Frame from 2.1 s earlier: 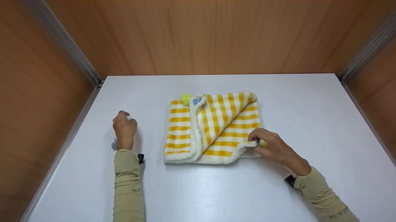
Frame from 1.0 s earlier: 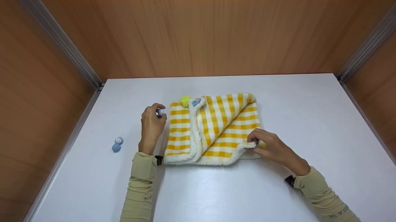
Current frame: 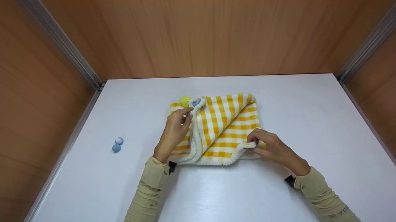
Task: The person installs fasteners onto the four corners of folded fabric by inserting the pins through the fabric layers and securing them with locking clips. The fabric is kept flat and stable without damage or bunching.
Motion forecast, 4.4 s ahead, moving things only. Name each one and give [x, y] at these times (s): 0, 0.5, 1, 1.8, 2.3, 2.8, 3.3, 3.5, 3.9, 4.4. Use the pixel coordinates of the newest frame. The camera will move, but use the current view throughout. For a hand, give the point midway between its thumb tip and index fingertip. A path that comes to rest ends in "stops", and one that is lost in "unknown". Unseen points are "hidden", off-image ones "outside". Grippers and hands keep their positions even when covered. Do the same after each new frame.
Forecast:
blue round locking clip: [187, 114] [209, 123] [221, 132] [231, 141] [232, 141] [235, 144] hidden hidden hidden hidden
blue-headed pin: hidden hidden hidden hidden hidden hidden hidden [245, 144] [242, 139] [234, 124]
left hand: [191, 113] [211, 124] [224, 134] [232, 142] [233, 143] [237, 145] [238, 144] [236, 143] [230, 142] [223, 133]
right hand: [246, 147] [245, 147] [243, 147] [241, 151] [241, 150] [241, 149] [242, 144] [244, 142] [244, 136] [236, 123]

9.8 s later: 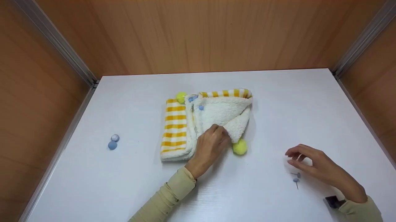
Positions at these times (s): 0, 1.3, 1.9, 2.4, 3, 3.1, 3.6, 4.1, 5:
blue-headed pin: [298, 175] [292, 165] [249, 134] [243, 132] [246, 127] [246, 128] [238, 137] [238, 138] hidden
left hand: [224, 136] [222, 123] [227, 130] [229, 131] [227, 132] [226, 132] [225, 131] [228, 133] [231, 135]
right hand: [286, 161] [289, 166] [247, 138] [241, 134] [244, 131] [244, 132] [236, 140] [236, 132] [242, 135]

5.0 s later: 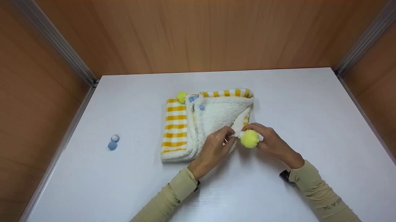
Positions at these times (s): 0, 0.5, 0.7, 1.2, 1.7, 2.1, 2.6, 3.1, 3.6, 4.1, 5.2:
left hand: [233, 136] [235, 139] [235, 139] [234, 135] [236, 135] [236, 137] [237, 135] [231, 134] [204, 118] [176, 109] [120, 126]

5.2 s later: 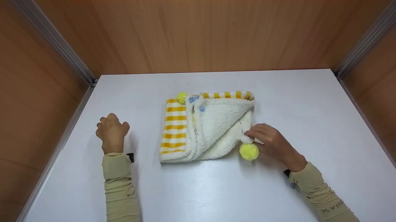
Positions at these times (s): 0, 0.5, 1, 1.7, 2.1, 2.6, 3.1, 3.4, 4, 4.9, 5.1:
blue round locking clip: hidden hidden hidden hidden [125, 119] [133, 112] [147, 108] [158, 108] [199, 119] [226, 130] [229, 131]
left hand: [119, 125] [110, 133] [109, 137] [113, 134] [123, 120] [133, 111] [147, 107] [159, 107] [201, 119] [227, 131] [229, 131]

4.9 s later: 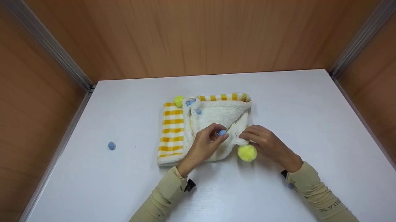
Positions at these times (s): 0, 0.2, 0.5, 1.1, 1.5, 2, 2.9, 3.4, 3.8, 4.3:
blue round locking clip: [222, 133] [225, 133] [226, 134] [227, 135] [230, 136] [234, 139] [239, 145] [243, 150] [246, 153] [246, 152]
left hand: [224, 133] [226, 133] [226, 134] [228, 134] [230, 135] [232, 138] [241, 148] [248, 159] [249, 169] [234, 144]
right hand: [239, 140] [238, 140] [238, 142] [235, 145] [235, 146] [237, 144] [243, 151] [249, 157] [253, 156] [243, 143]

